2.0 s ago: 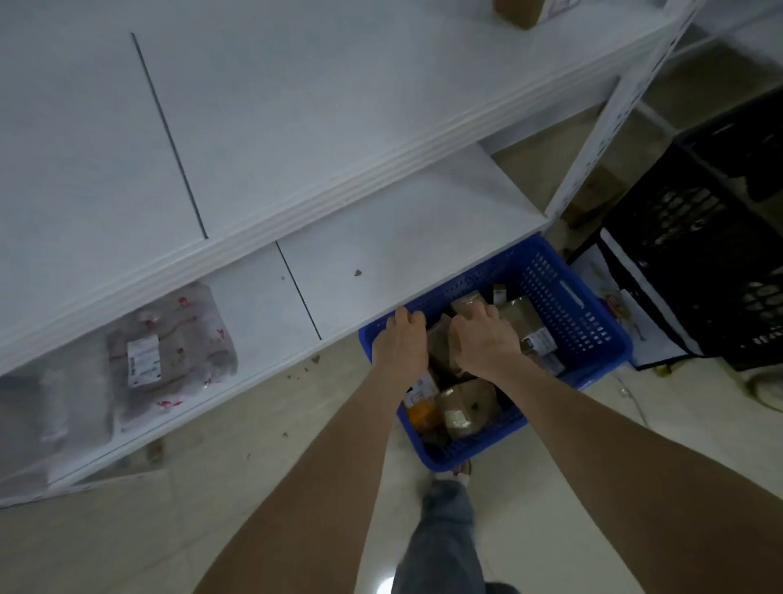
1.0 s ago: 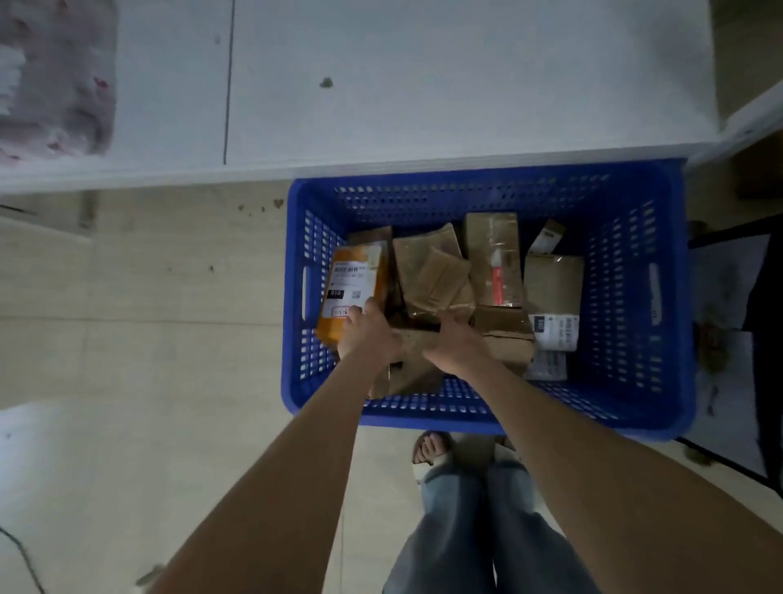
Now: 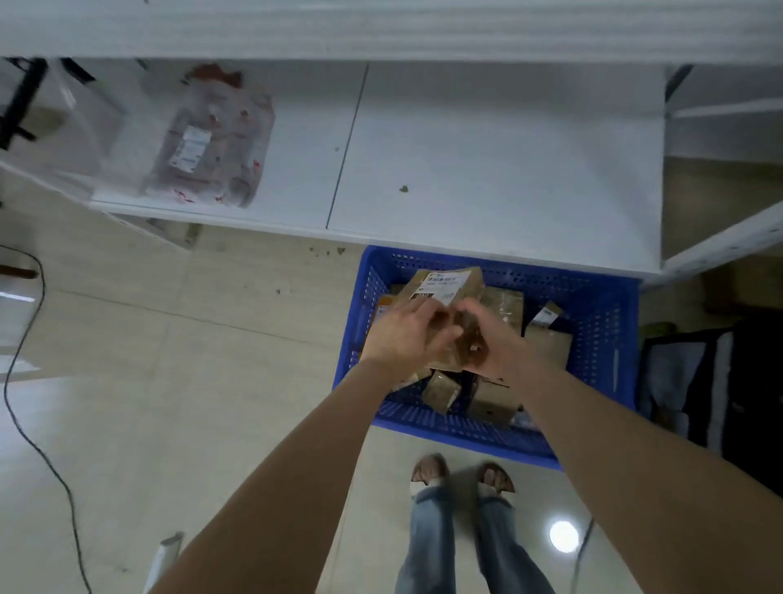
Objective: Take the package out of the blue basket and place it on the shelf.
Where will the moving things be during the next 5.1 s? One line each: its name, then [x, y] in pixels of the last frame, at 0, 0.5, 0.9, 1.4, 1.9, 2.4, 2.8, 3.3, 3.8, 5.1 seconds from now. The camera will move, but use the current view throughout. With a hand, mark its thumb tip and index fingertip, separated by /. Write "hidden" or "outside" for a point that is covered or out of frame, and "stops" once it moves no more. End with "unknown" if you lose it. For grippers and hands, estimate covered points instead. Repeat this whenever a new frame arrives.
brown cardboard package with 060 label: [438, 312] [452, 246] [459, 62] outside hidden hidden hidden hidden hidden hidden
left hand: [459, 323]/[442, 306] [411, 221]/[405, 263] [368, 36]/[381, 106] outside unknown
right hand: [445, 305]/[442, 318] [509, 286]/[489, 278] [551, 129]/[507, 110] outside unknown

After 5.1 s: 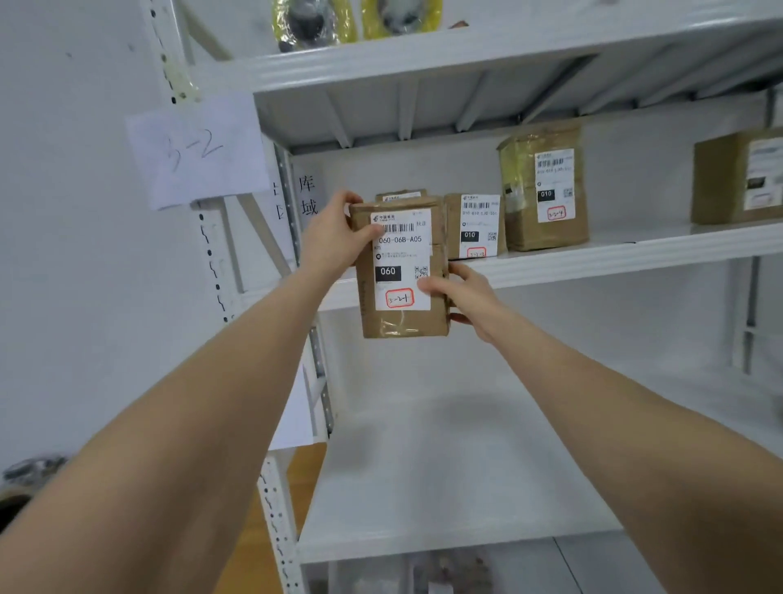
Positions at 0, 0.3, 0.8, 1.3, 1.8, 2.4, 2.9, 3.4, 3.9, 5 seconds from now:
brown cardboard package with 060 label: [401, 267] [353, 207] [326, 222] [326, 227] [325, 227] [329, 228] [327, 228] [320, 227] [335, 229] hidden
left hand: [382, 225]/[361, 201] [335, 164]/[312, 140] [309, 194]/[292, 170] [320, 210]/[308, 172] [320, 215]/[312, 175] [322, 216]/[317, 181] [318, 215]/[318, 175] [322, 228]/[329, 197] [446, 341]/[456, 328] outside
right hand: [421, 285]/[434, 269] [371, 226]/[384, 207] [345, 233]/[353, 217] [348, 245]/[363, 206] [352, 246]/[345, 207] [359, 249]/[346, 209] [356, 250]/[347, 216] [362, 249]/[356, 223] [495, 364]/[482, 342] outside

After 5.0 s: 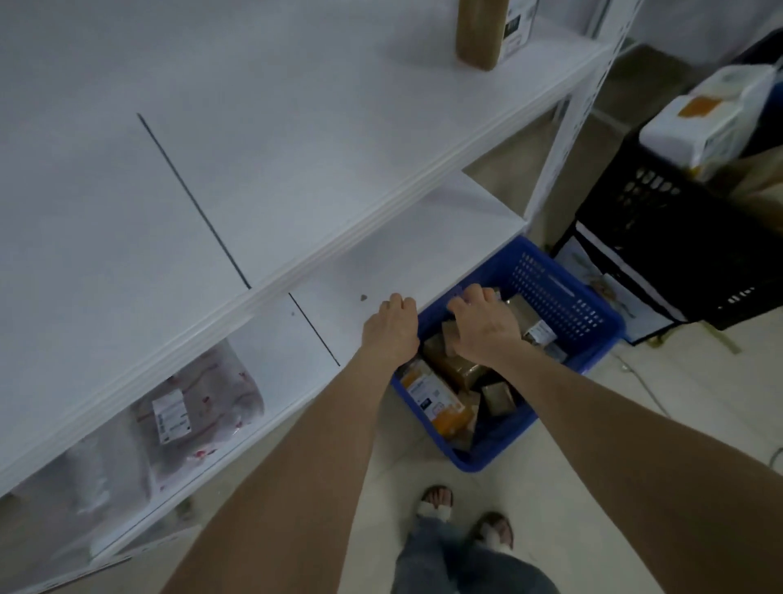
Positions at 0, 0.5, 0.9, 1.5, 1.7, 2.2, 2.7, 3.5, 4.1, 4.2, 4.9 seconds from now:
small brown box with red and white label: [451, 337] [451, 337] [451, 337] [454, 334] [455, 336] [463, 310] [462, 281] [441, 176] [465, 192] [453, 185] [440, 140]
left hand: [406, 330]/[406, 313] [477, 305]/[469, 293] [484, 330]/[470, 314] [458, 343]/[438, 342] [466, 345]/[448, 345] [449, 303]/[465, 313] [472, 278]/[465, 268] [484, 165]/[461, 176] [501, 149]/[461, 170] [489, 152]/[448, 171] [478, 126]/[448, 126]
right hand: [451, 330]/[452, 300] [513, 288]/[506, 268] [504, 316]/[495, 294] [465, 340]/[466, 338] [468, 339]/[472, 338] [485, 315]/[475, 300] [497, 231]/[493, 227] [517, 159]/[495, 160] [509, 111]/[499, 123] [511, 127]/[495, 138] [511, 108]/[471, 71]

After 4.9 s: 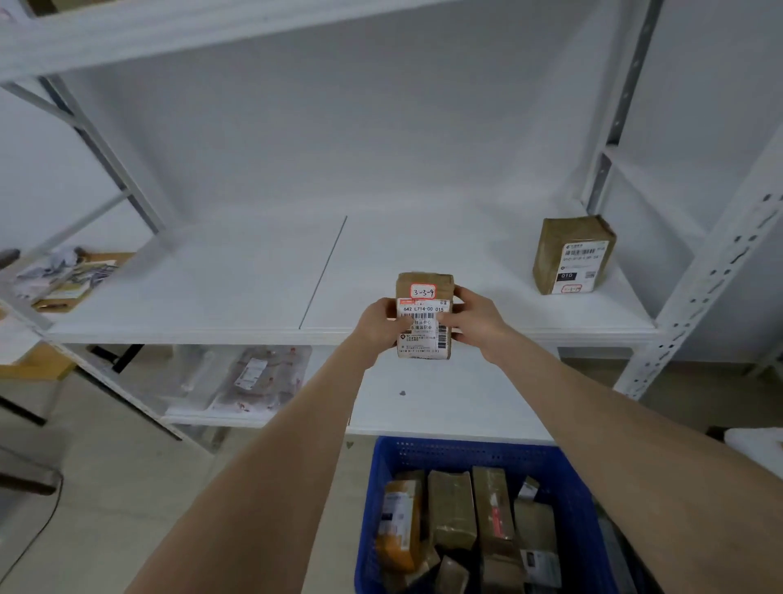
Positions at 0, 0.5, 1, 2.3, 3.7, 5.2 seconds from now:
small brown box with red and white label: [425, 315] [483, 292] [514, 290] [506, 288] [501, 264] hidden
left hand: [410, 320]/[406, 310] [471, 296]/[464, 279] [502, 285]/[497, 268] [482, 295]/[499, 274] [473, 272]/[484, 243] [397, 528]/[394, 510]
right hand: [437, 321]/[438, 290] [499, 294]/[509, 261] [542, 291]/[544, 263] [532, 280]/[527, 267] [521, 277]/[521, 243] [403, 516]/[417, 522]

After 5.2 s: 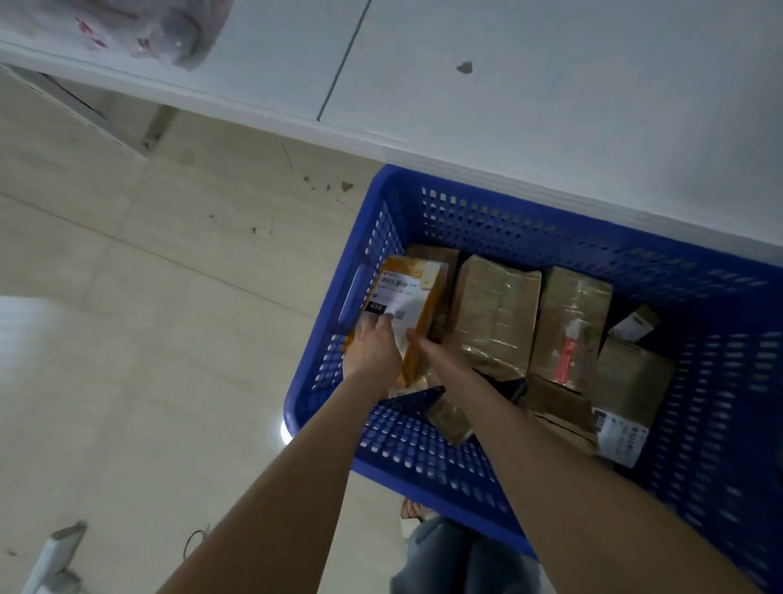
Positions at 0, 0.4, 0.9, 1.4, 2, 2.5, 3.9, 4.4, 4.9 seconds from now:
orange and white box: [401, 312] [401, 318] [421, 302] hidden hidden hidden hidden hidden hidden
left hand: [382, 342]/[384, 309] [381, 332]/[375, 301] [371, 295]/[353, 289] outside/[443, 125] unknown
right hand: [397, 326]/[423, 334] [390, 320]/[406, 330] [432, 306]/[446, 313] unknown

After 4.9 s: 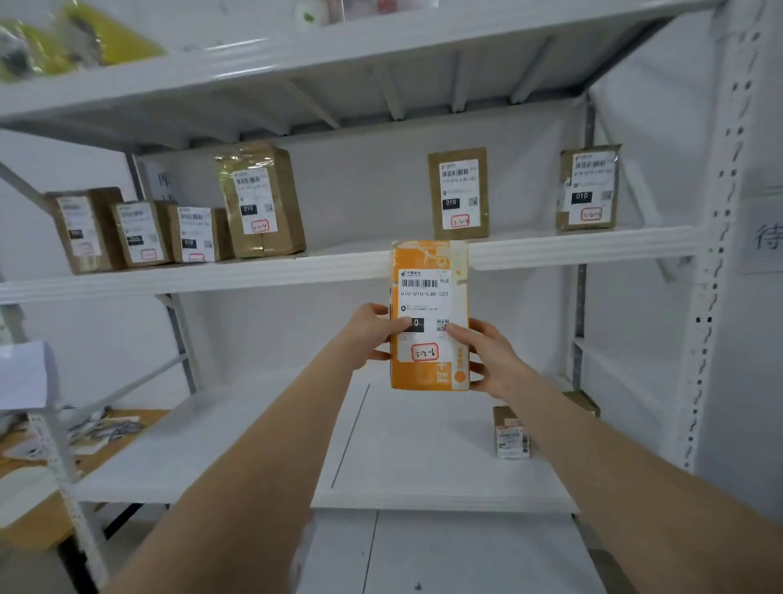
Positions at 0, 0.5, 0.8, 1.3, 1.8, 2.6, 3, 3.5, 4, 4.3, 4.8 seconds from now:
orange and white box: [429, 315] [373, 210] [353, 173] [353, 167] [354, 188] [352, 188] [358, 190] [361, 190] [355, 191] [350, 185] [350, 185]
left hand: [412, 320]/[389, 311] [352, 224]/[349, 215] [334, 188]/[332, 179] [333, 178]/[332, 169] [340, 197]/[332, 191] [352, 169]/[340, 116] [355, 173]/[344, 122] [356, 173]/[345, 123] [345, 179]/[323, 144] [343, 194]/[331, 169] [368, 303]/[369, 273]
right hand: [444, 329]/[458, 322] [389, 228]/[407, 218] [371, 189]/[391, 180] [373, 185]/[388, 170] [359, 211]/[386, 186] [358, 220]/[361, 166] [365, 222]/[366, 172] [370, 221]/[370, 173] [369, 221]/[375, 175] [373, 223]/[377, 185] [395, 310]/[397, 273]

